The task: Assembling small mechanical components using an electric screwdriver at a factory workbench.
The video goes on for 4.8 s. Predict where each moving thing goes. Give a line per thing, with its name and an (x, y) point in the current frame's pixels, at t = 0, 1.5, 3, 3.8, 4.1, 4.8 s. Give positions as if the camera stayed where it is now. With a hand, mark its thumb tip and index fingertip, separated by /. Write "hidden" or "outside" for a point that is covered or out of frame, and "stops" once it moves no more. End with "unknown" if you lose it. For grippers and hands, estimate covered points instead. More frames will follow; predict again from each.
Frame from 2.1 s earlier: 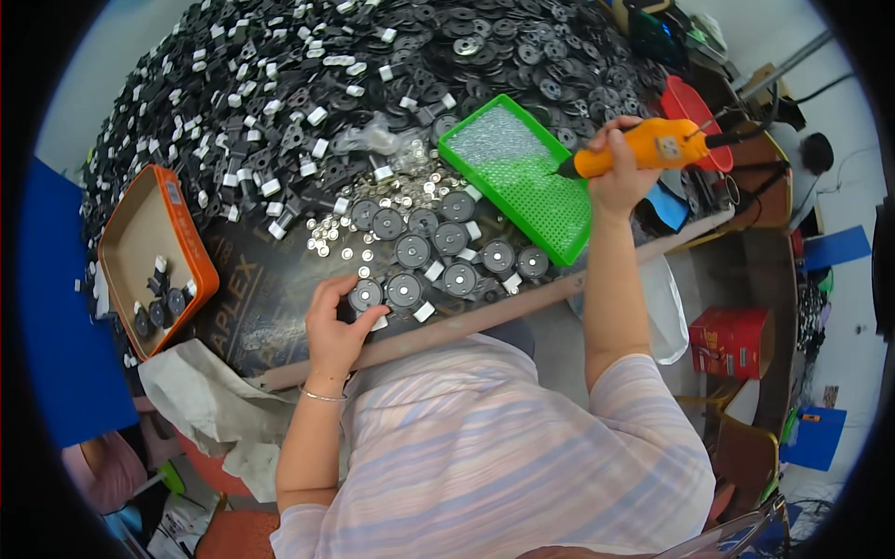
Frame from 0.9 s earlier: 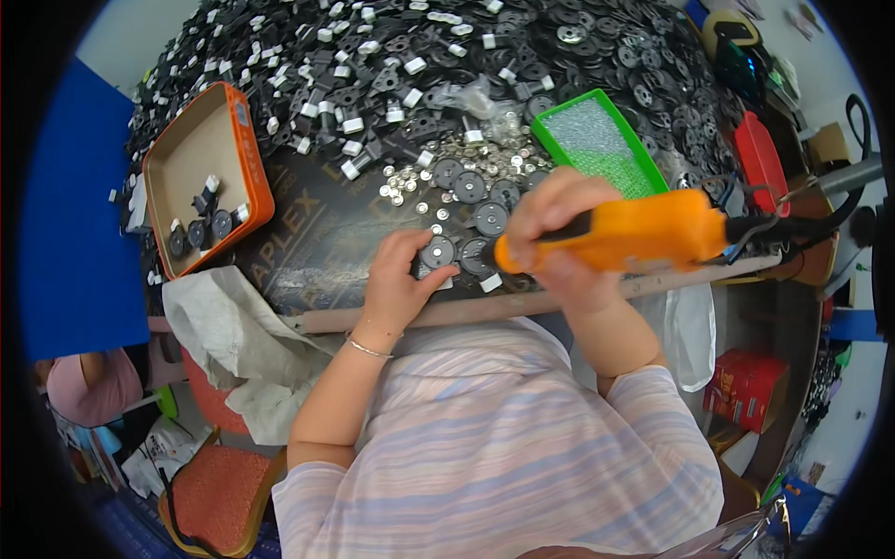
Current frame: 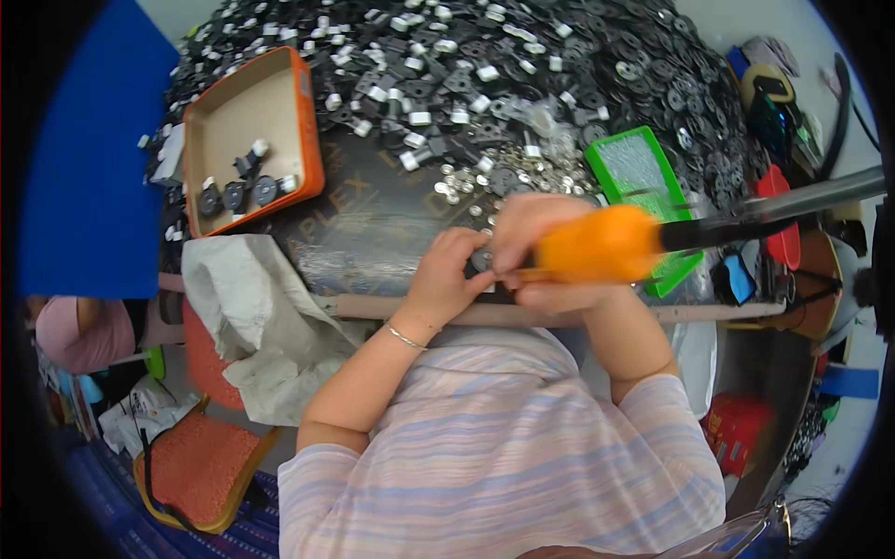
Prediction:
orange electric screwdriver: (594, 247) (743, 275) (757, 299) (757, 317) (745, 295) (738, 237)
black wheel assembly with white tip: (482, 260) (246, 142) hidden hidden hidden hidden
black wheel assembly with white tip: (621, 271) (621, 271) (621, 271) (590, 259) (293, 112) hidden
black wheel assembly with white tip: (643, 287) (643, 287) (643, 287) (600, 256) (312, 94) hidden
left hand: (495, 275)/(486, 239) (280, 139)/(261, 111) (374, 192)/(364, 130) (583, 278)/(572, 249) (329, 119)/(298, 104) (426, 130)/(401, 91)
right hand: (522, 295)/(519, 261) (727, 290)/(730, 250) (740, 315)/(748, 276) (749, 328)/(756, 294) (732, 308)/(737, 273) (672, 291)/(721, 309)

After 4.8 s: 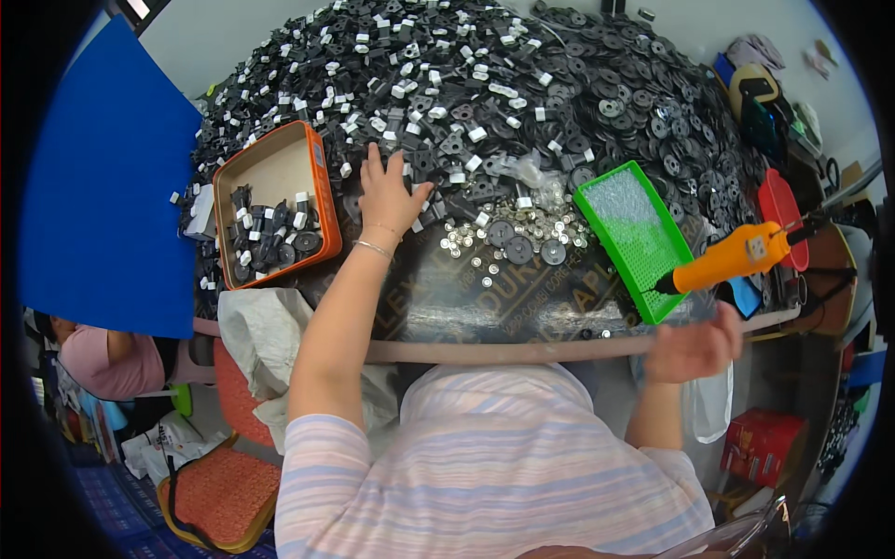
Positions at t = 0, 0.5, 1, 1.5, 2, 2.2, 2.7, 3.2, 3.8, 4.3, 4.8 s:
black bracket with white tip: hidden hidden hidden hidden (514, 321) (519, 318) (514, 318) (533, 318) stops
black bracket with white tip: hidden hidden hidden hidden hidden hidden hidden hidden (399, 238) (482, 330) (467, 330)
black bracket with white tip: hidden hidden hidden hidden hidden hidden hidden hidden hidden (434, 213) (459, 273)
black plastic disc: (501, 233) (501, 233) (501, 233) (501, 233) (501, 233) (501, 233) (474, 277) hidden hidden hidden hidden
black plastic disc: (519, 250) (522, 283) (525, 314) (540, 315) hidden hidden hidden hidden hidden hidden hidden
black plastic disc: (552, 252) (532, 262) (514, 271) hidden hidden hidden hidden hidden hidden hidden hidden
left hand: (426, 189)/(400, 154) (415, 217)/(404, 193) (434, 279)/(427, 249) (427, 268)/(417, 264) (502, 342)/(497, 328) (516, 338)/(504, 329) (489, 323)/(490, 273) (511, 278)/(526, 252) (414, 247)/(405, 219) (480, 344)/(498, 313) (404, 265)/(398, 242)
right hand: (657, 315)/(703, 325) (491, 281)/(490, 236) (515, 306)/(512, 268) (540, 326)/(536, 296) (522, 288)/(517, 276) (526, 275)/(525, 268) (535, 296)/(533, 281) (541, 322)/(526, 314) (450, 231)/(445, 198) (438, 232)/(440, 199) (461, 279)/(458, 260)

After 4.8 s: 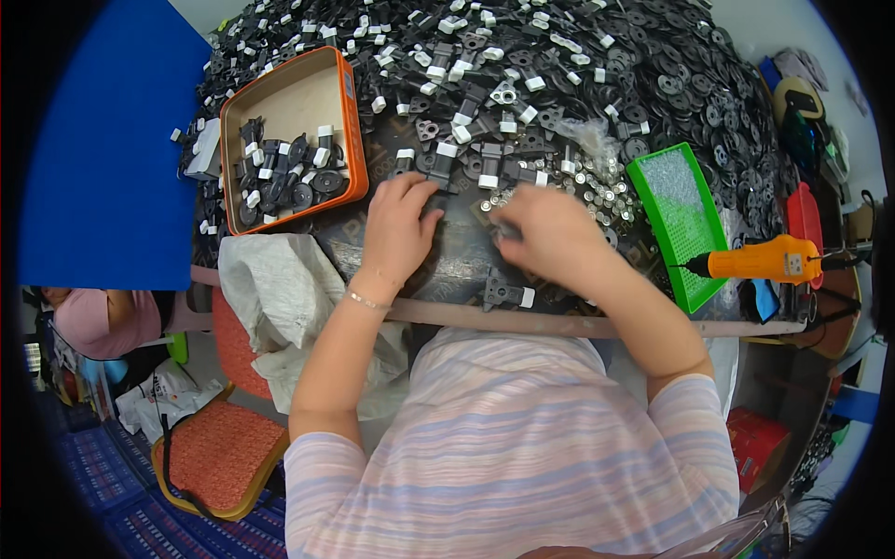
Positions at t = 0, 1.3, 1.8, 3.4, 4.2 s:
black bracket with white tip: (441, 169) (472, 265) stops
black bracket with white tip: (506, 232) (546, 278) stops
left hand: (438, 215)/(434, 189) (462, 281)/(461, 255) (467, 270)/(458, 234) (474, 242)/(471, 212) (474, 241)/(473, 211)
right hand: (504, 238)/(501, 216) (500, 238)/(488, 228) (526, 248)/(523, 239) (485, 235)/(478, 217) (490, 234)/(483, 218)

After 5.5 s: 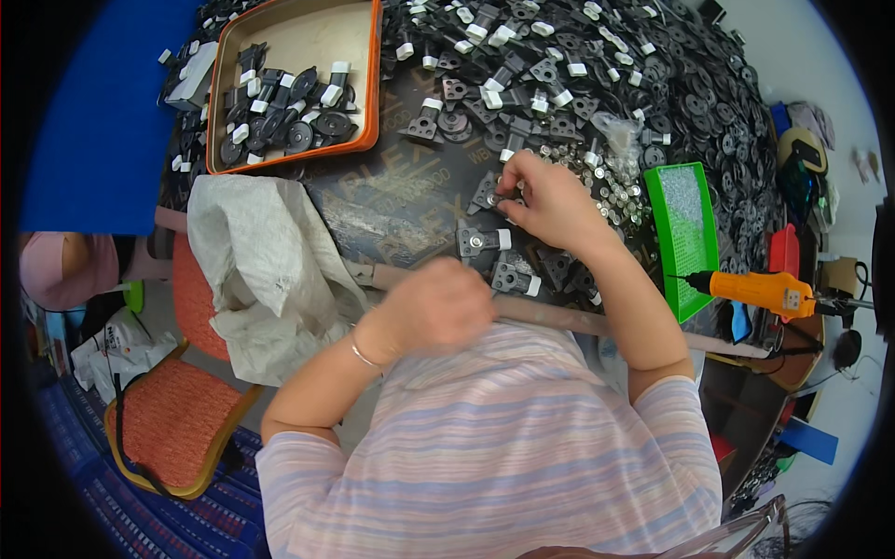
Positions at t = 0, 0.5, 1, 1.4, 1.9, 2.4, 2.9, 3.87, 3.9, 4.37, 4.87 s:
left hand: (472, 320)/(475, 310) (502, 378)/(512, 363) (494, 328)/(500, 316) (453, 283)/(448, 263) (478, 300)/(477, 273) (471, 290)/(467, 263) (436, 222)/(425, 199) (465, 229)/(460, 205) (465, 229)/(461, 205) (464, 229)/(459, 208) (457, 231)/(452, 208)
right hand: (505, 205)/(513, 184) (502, 204)/(504, 182) (502, 198)/(508, 179) (523, 249)/(519, 226) (516, 278)/(516, 251) (493, 205)/(509, 185) (493, 193)/(508, 177) (565, 258)/(576, 241) (566, 262)/(577, 244) (561, 268)/(575, 246) (558, 267)/(570, 242)

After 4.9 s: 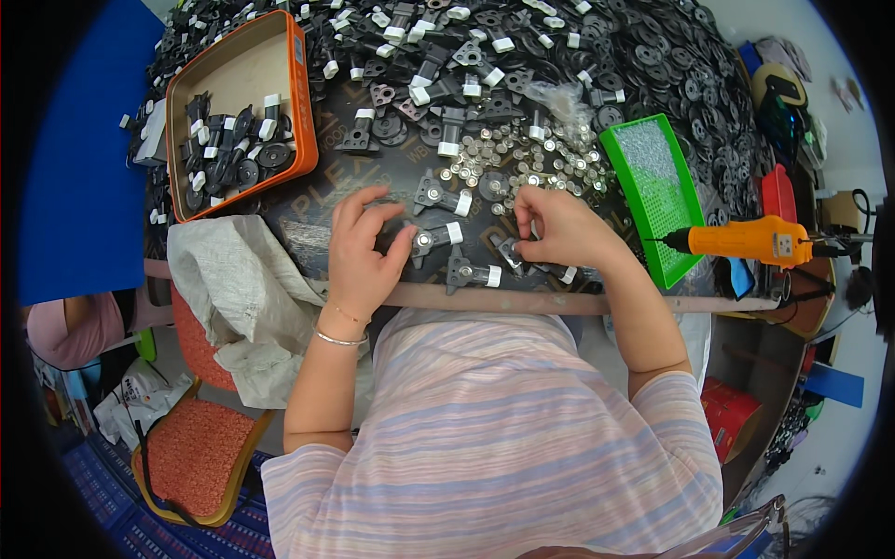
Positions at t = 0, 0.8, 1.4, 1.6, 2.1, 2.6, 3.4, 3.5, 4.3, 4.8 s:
black bracket with white tip: (450, 131) (450, 131) (450, 131) (450, 131) (452, 128) (443, 120) (579, 227) (586, 230) (581, 236) (597, 246)
left hand: (408, 232)/(398, 211) (401, 234)/(391, 213) (406, 232)/(398, 212) (403, 221)/(394, 202) (457, 148)/(436, 126) (435, 140)/(422, 114) (571, 252)/(583, 186) (574, 260)/(588, 195) (577, 262)/(583, 194) (545, 255)/(550, 186)
right hand: (522, 250)/(529, 223) (555, 253)/(565, 237) (555, 264)/(571, 249) (554, 264)/(568, 252) (553, 265)/(561, 246) (578, 256)/(594, 243) (599, 230)/(621, 207) (597, 235)/(619, 211) (594, 253)/(615, 213) (607, 266)/(617, 243)

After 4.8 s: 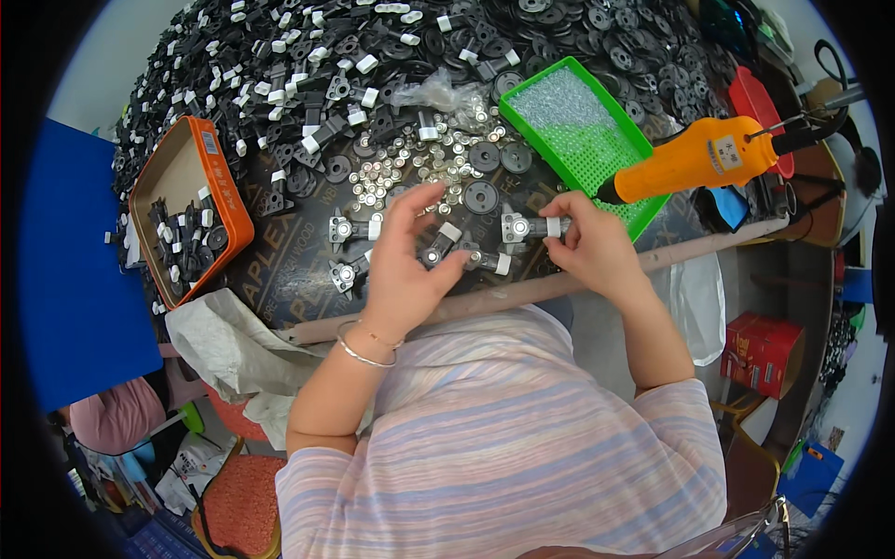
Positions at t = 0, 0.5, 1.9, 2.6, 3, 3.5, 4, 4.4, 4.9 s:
black plastic disc: (481, 197) (481, 197) (510, 224) stops
black plastic disc: (484, 157) (484, 157) (484, 157) (484, 157) (485, 158) (477, 163) (465, 236) (475, 257) (473, 257)
left hand: (463, 255)/(440, 186) (441, 273)/(437, 227) (521, 248)/(491, 213) (514, 256)/(508, 208) (486, 205)/(478, 163) (472, 180)/(478, 146) (458, 261)/(473, 229) (412, 271)/(406, 241) (461, 284)/(460, 245)
right hand: (551, 243)/(553, 215) (553, 235)/(553, 209) (624, 230)/(719, 192) (625, 233)/(715, 186) (633, 237)/(721, 199) (617, 273)/(700, 244) (507, 269)/(500, 259) (504, 286)/(490, 270) (493, 284)/(486, 271)

